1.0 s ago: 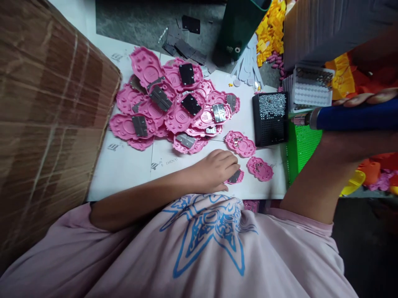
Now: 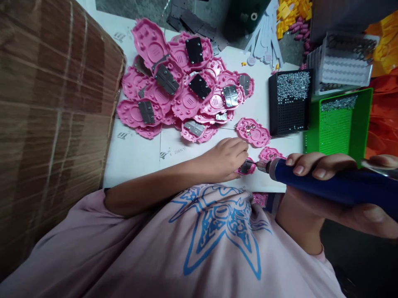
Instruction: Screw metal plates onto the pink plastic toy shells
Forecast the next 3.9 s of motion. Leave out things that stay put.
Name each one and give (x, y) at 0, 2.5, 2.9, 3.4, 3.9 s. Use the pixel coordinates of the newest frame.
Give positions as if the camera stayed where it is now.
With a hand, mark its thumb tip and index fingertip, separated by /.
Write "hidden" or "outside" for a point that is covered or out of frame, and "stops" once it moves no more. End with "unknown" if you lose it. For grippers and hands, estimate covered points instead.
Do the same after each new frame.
blue electric screwdriver: (330, 182) (397, 81) outside hidden hidden
right hand: (365, 208)/(387, 165) outside outside unknown

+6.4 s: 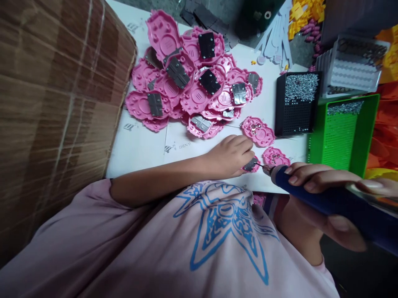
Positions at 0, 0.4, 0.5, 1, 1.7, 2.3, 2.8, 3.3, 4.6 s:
blue electric screwdriver: hidden hidden (366, 208) (381, 230) (377, 207) (381, 218) (364, 209) (372, 212) outside
pink plastic toy shell: (248, 165) (248, 165) (247, 166) (201, 91) (197, 89) stops
left hand: (247, 169)/(249, 157) (250, 172)/(248, 157) (250, 175)/(248, 158) (217, 104)/(205, 74) (198, 27)/(204, 15) outside (195, 25)/(196, 6) (206, 13)/(198, 9) (261, 141)/(258, 140)

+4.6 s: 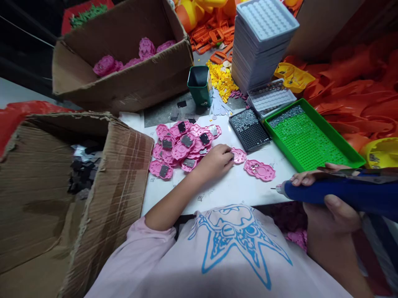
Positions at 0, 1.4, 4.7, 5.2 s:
blue electric screwdriver: (341, 192) (313, 177) hidden (251, 147)
pink plastic toy shell: (236, 156) (236, 168) stops
small dark metal plate: (231, 154) (231, 167) stops
left hand: (233, 161)/(233, 160) (232, 173)/(234, 168) (230, 169)/(234, 168) (230, 170)/(235, 169)
right hand: (327, 196)/(329, 168) (319, 184)/(319, 154) unknown

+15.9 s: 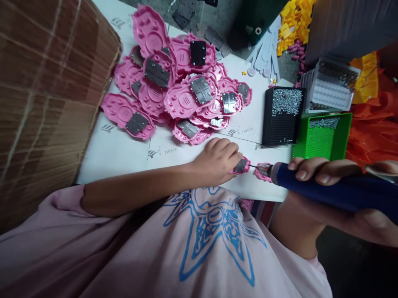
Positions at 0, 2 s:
blue electric screwdriver: (330, 185) (362, 104)
right hand: (362, 212)/(381, 172) outside

